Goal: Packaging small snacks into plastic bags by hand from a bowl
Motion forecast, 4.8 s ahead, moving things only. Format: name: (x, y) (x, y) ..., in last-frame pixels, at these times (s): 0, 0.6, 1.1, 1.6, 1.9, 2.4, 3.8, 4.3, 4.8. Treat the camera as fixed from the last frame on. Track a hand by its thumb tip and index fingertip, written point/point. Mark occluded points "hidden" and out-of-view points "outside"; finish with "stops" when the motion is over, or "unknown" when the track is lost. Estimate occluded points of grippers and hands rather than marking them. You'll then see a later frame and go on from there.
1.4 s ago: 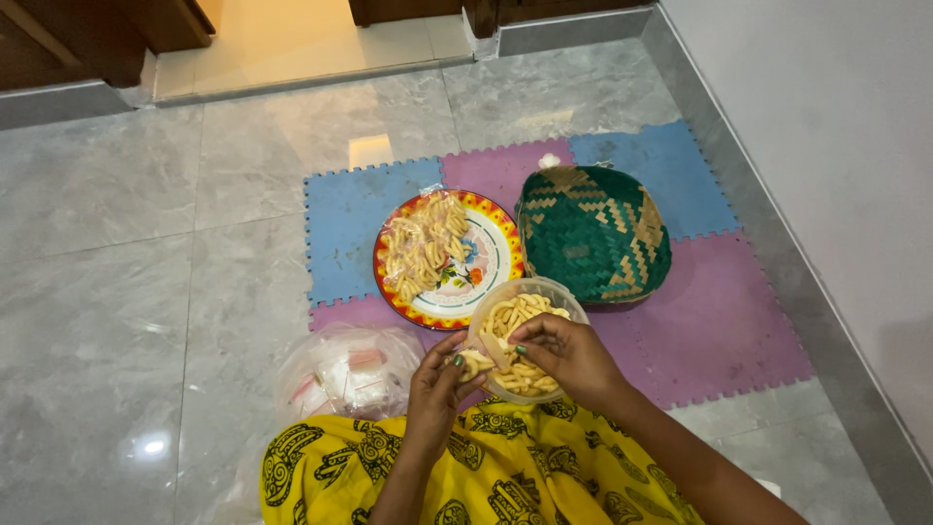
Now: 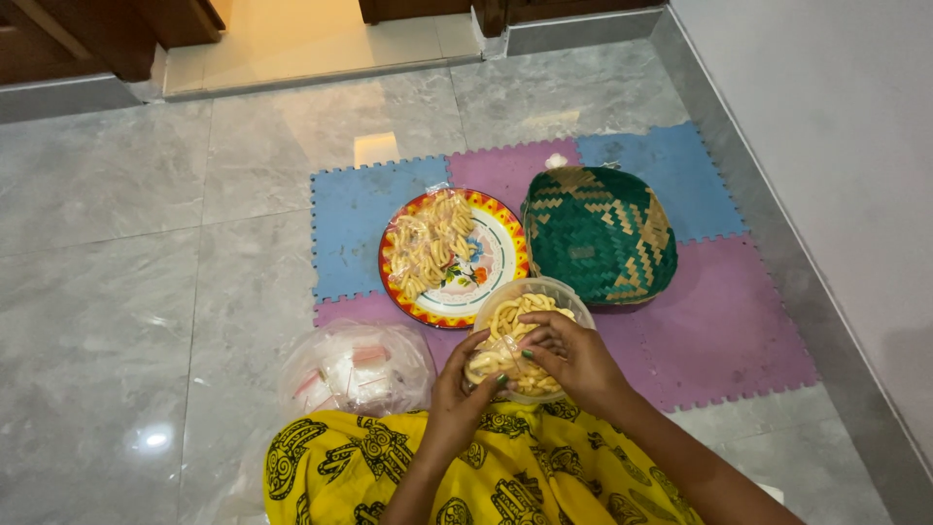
small clear plastic bag of snack sticks: (493, 360) (497, 365) (509, 386) (509, 391) (506, 384) (518, 360) (541, 356) (546, 353) (558, 356)
left hand: (500, 372)/(490, 333) (508, 377)/(505, 344) (500, 374)/(504, 398) (503, 364)/(517, 367) (496, 357)/(513, 356) (508, 339)/(529, 340) (531, 331)/(540, 333) (521, 328)/(527, 332) (542, 340)/(543, 341)
right hand: (527, 347)/(518, 321) (528, 345)/(528, 327) (523, 359)/(518, 336) (515, 368)/(509, 335) (511, 383)/(504, 345) (528, 354)/(532, 308) (540, 342)/(542, 342) (552, 353)/(555, 346) (553, 343)/(552, 344)

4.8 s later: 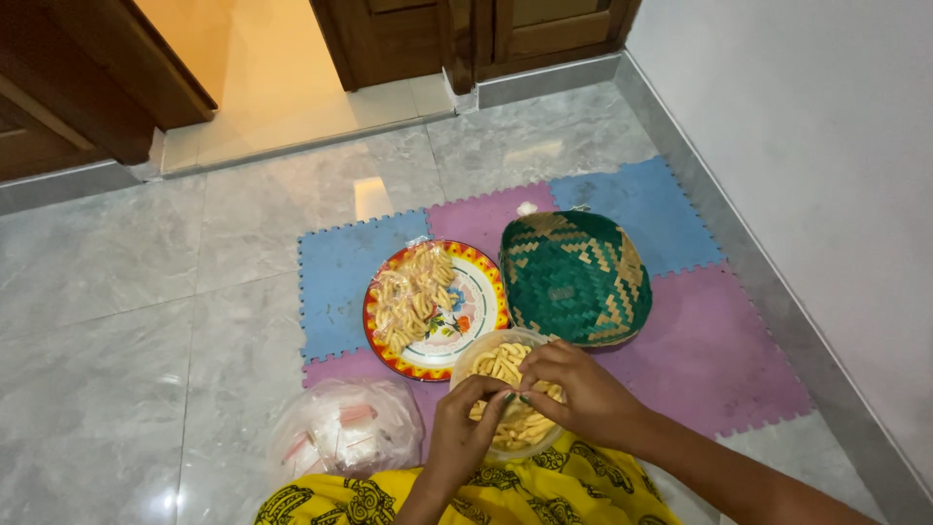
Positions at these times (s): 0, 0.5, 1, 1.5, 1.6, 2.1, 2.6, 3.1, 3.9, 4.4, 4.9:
small clear plastic bag of snack sticks: (513, 414) (509, 408) (502, 415) (497, 419) (496, 419) (490, 436) (417, 337) (430, 301) (421, 308) stops
left hand: (509, 393)/(511, 393) (507, 394)/(508, 392) (498, 403)/(495, 400) (498, 401)/(503, 395) (494, 401)/(501, 399) (480, 423)/(487, 423) (413, 332)/(415, 332) (423, 308)/(422, 313) (354, 409)/(345, 417) (366, 418)/(355, 405) (372, 450)/(363, 414)
right hand: (522, 394)/(521, 395) (515, 395)/(517, 393) (521, 410)/(525, 407) (508, 392)/(515, 400) (504, 398)/(513, 406) (512, 418)/(519, 421) (581, 370)/(579, 384) (621, 381)/(621, 396) (572, 367)/(574, 384) (574, 381)/(570, 390) (577, 380)/(573, 391)

